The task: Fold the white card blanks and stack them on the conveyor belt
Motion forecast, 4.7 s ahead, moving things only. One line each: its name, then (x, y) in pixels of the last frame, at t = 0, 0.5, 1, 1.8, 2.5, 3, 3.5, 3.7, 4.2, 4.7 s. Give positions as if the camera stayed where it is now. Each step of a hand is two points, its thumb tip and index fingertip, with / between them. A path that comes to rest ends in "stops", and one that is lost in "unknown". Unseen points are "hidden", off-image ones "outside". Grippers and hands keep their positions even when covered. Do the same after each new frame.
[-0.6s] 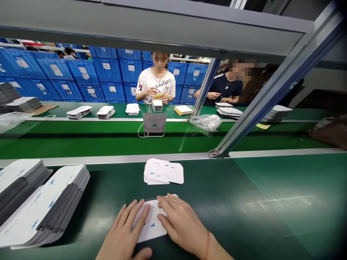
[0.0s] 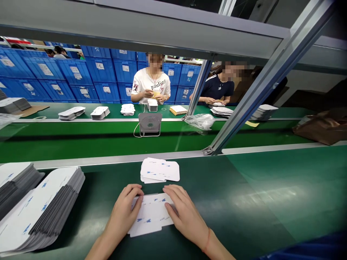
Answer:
bunch of white card blanks with dark flaps: (153, 213) (150, 201) (147, 200) (149, 213) (148, 206) (145, 201) (144, 201) (145, 202) (148, 205) (149, 209)
left hand: (141, 194)/(144, 197) (136, 201)/(137, 191) (140, 200)/(143, 196) (141, 194)/(142, 199) (139, 196)/(139, 185) (136, 200)/(135, 188) (138, 201)/(141, 198) (139, 203)/(140, 200) (143, 196)/(143, 192) (144, 199)/(137, 184)
right hand: (169, 202)/(162, 191) (171, 194)/(164, 194) (158, 191)/(153, 194) (152, 194)/(156, 202) (152, 219)/(149, 221) (164, 195)/(161, 180) (162, 199)/(159, 185) (162, 198)/(159, 183) (155, 219)/(151, 225) (154, 222)/(151, 228)

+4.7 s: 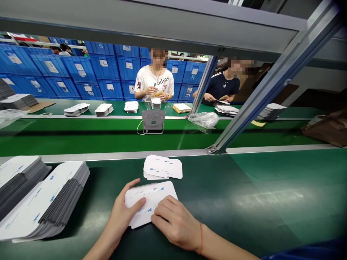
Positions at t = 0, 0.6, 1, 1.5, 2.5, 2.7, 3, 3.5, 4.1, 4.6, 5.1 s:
bunch of white card blanks with dark flaps: (152, 204) (152, 206) (150, 203) (147, 201) (147, 202) (147, 202) (147, 202) (147, 202) (143, 204) (145, 204) (149, 204)
left hand: (147, 195)/(140, 181) (139, 198)/(141, 188) (140, 221)/(142, 228) (138, 216)/(144, 207) (136, 214)/(141, 203) (136, 215)/(141, 202) (134, 218)/(138, 210) (131, 219)/(138, 208) (137, 217)/(138, 206) (136, 219)/(137, 208) (143, 219)/(139, 208)
right hand: (157, 217)/(154, 223) (158, 220)/(156, 228) (152, 219)/(152, 223) (153, 217)/(152, 213) (151, 219)/(151, 201) (155, 218)/(151, 201) (157, 218)/(152, 201) (150, 226)/(150, 204) (144, 225)/(143, 204) (154, 216)/(147, 201) (157, 219)/(149, 200)

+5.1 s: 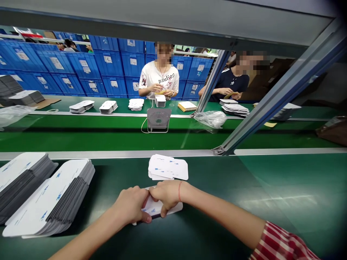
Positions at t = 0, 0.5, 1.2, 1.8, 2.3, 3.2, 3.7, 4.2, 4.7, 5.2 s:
bunch of white card blanks with dark flaps: (154, 204) (153, 205) (154, 206) (147, 219) (151, 222) (162, 210) (133, 204) (36, 195) (44, 195) (50, 195)
left hand: (148, 220)/(144, 208) (136, 226)/(143, 210) (143, 194)/(146, 189) (144, 207)/(139, 213) (144, 224)/(129, 225) (157, 208)/(142, 217) (129, 195)/(132, 181) (39, 182)/(40, 175) (43, 183)/(45, 175) (47, 181)/(50, 177)
right hand: (162, 221)/(154, 201) (163, 221)/(156, 201) (155, 219)/(158, 221) (152, 233)/(157, 235) (154, 240)/(160, 240) (164, 206)/(158, 199) (140, 203)/(135, 188) (172, 187)/(167, 181) (173, 191)/(168, 186) (174, 192)/(169, 188)

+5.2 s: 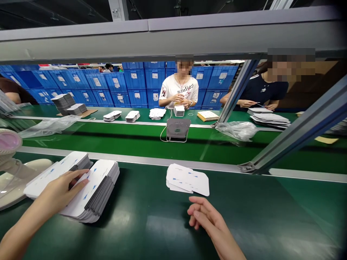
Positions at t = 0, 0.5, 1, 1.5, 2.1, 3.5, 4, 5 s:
bunch of white card blanks with dark flaps: (88, 187) (90, 188) (97, 188) (90, 187) stops
bunch of white card blanks with dark flaps: (188, 180) (188, 180) (188, 180) (188, 178) (188, 179) (187, 178) (180, 189) (172, 211)
left hand: (88, 175)/(89, 172) (90, 175)/(89, 171) (100, 180)/(102, 174) (122, 203)/(127, 194) (130, 205)/(134, 197) (137, 202)/(139, 197) (146, 192)/(144, 179) (167, 210)/(171, 206)
right hand: (194, 205)/(188, 200) (198, 204)/(192, 198) (202, 195)/(198, 171) (202, 192)/(192, 169) (202, 192)/(192, 170) (203, 191)/(193, 170) (200, 204)/(188, 175) (198, 204)/(188, 198)

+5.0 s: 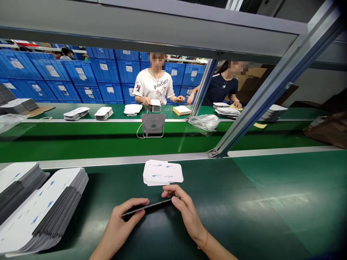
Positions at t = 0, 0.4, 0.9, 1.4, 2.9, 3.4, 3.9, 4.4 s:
bunch of white card blanks with dark flaps: (148, 207) (148, 207) (147, 213) (147, 213) (156, 229) stops
left hand: (143, 208)/(148, 203) (143, 209)/(150, 207) (144, 215)/(152, 209) (145, 214)/(152, 207) (138, 206)/(143, 213) stops
right hand: (172, 195)/(163, 191) (171, 190)/(163, 193) (171, 191)/(163, 199) (155, 212)/(153, 210) (159, 202)/(158, 210) (152, 223)/(154, 210) outside/(151, 208) (143, 258)/(149, 211)

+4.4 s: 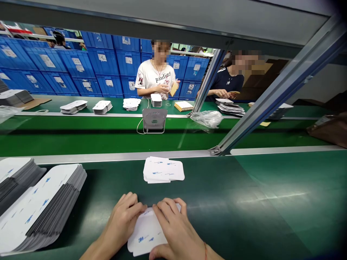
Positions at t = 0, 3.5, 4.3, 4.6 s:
bunch of white card blanks with dark flaps: (155, 229) (154, 224) (154, 220) (153, 217)
right hand: (143, 257)/(150, 209) (153, 235)/(152, 210) (164, 200)/(160, 205) (163, 205)/(160, 214)

